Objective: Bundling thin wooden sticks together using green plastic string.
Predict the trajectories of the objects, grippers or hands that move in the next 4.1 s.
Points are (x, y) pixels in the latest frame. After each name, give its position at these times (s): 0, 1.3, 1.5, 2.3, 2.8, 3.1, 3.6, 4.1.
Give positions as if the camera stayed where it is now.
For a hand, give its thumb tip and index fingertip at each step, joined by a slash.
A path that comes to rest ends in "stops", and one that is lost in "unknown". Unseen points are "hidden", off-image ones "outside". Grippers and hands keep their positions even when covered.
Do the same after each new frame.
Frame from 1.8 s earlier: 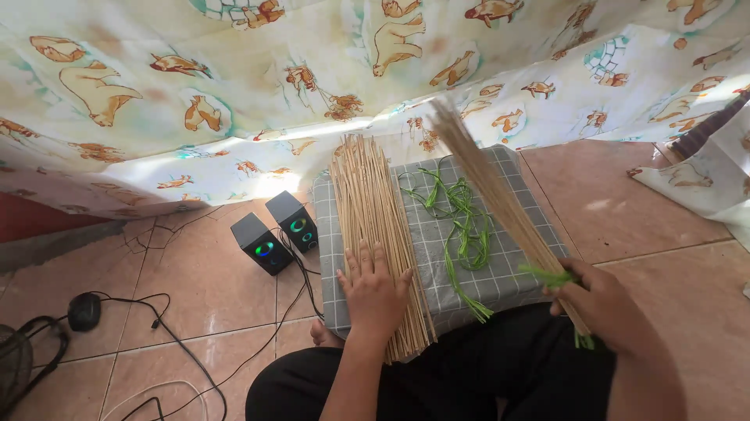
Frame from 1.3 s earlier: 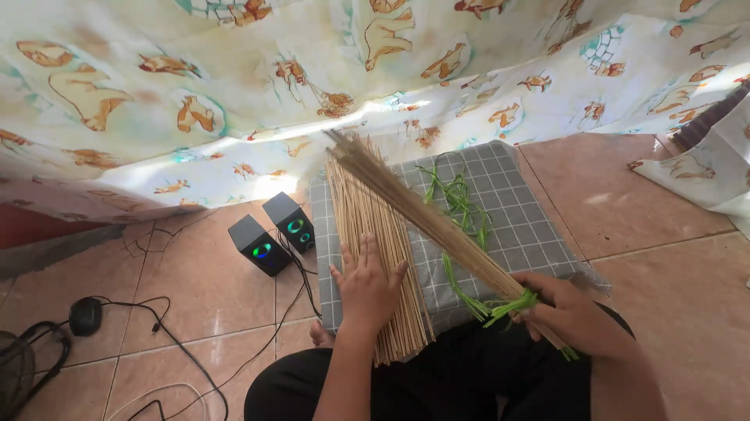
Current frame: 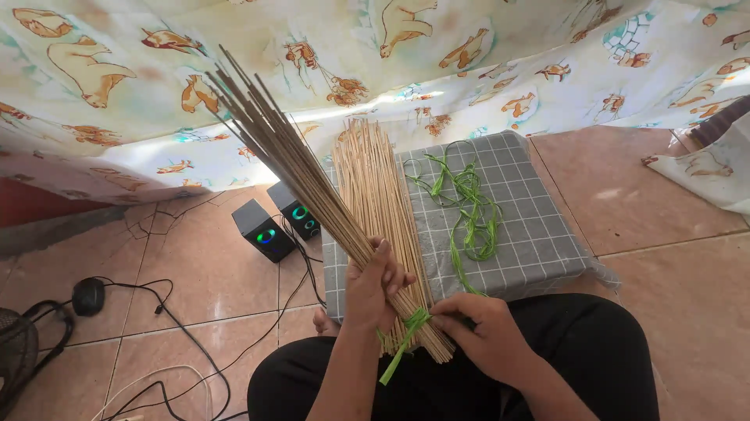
bundle of thin wooden sticks: (337, 220) (345, 241) (337, 244) (308, 235) (236, 239) (344, 249) (402, 240) (423, 247)
green plastic string: (412, 327) (437, 314) (421, 316) (437, 320) (515, 236) (506, 217) (505, 230) (511, 225)
left hand: (381, 245)/(381, 239) (376, 249)/(375, 237) (371, 255)/(372, 236) (377, 249)/(386, 238) (311, 241)/(314, 230) (391, 256)/(396, 253) (432, 265)/(437, 275) (443, 265)/(411, 240)
right hand: (440, 324)/(434, 317) (519, 265)/(472, 283) (505, 264)/(463, 247) (405, 335)/(424, 282) (499, 227)/(514, 222) (480, 225)/(492, 206) (492, 252)/(511, 256) (432, 339)/(427, 326)

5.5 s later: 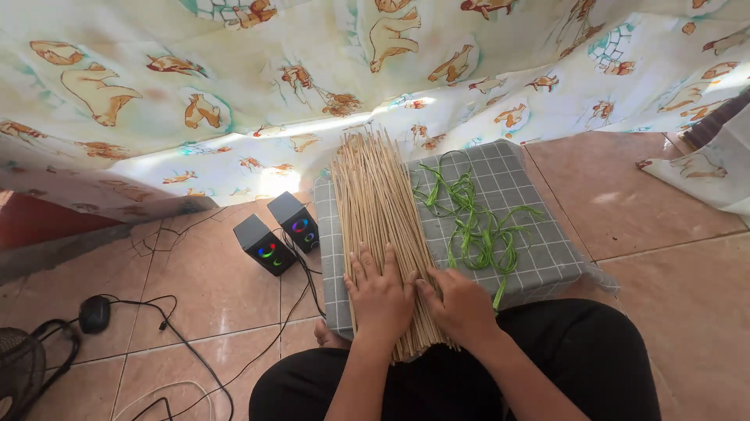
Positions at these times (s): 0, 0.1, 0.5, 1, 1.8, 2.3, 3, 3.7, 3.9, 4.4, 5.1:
left hand: (415, 275)/(388, 245) (415, 274)/(388, 247) (403, 271)/(377, 247) (371, 278)/(353, 278) (368, 278)/(355, 268) (371, 268)/(355, 267) (368, 266)/(350, 257) (366, 258)/(344, 244) (361, 262)/(347, 245) (370, 266)/(349, 244) (373, 276)/(351, 239)

